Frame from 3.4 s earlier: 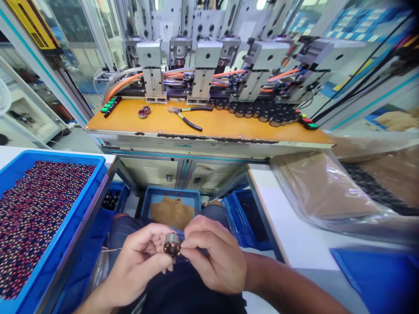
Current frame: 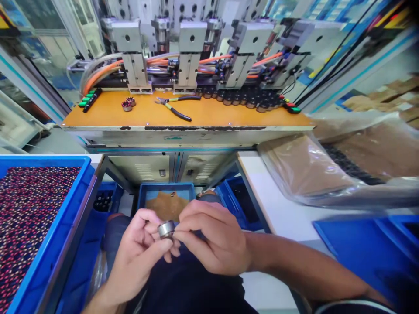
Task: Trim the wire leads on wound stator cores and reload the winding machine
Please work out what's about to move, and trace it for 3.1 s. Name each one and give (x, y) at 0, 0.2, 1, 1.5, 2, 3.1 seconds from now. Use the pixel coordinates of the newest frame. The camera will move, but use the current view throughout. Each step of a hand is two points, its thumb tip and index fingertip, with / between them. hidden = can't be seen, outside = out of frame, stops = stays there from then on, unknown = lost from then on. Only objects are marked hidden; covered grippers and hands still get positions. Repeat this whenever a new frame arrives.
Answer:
copper-wound stator core: (166, 229) (161, 230) (158, 228) (176, 223) (169, 231) (167, 241)
left hand: (170, 240)/(160, 229) (164, 244)/(145, 245) (161, 243)/(151, 234) (145, 209)/(146, 201) (173, 240)/(170, 222) (165, 248)/(172, 237)
right hand: (179, 228)/(179, 236) (177, 223)/(180, 232) (176, 229)/(169, 227) (176, 231)/(174, 220) (181, 245)/(174, 237) (179, 234)/(185, 243)

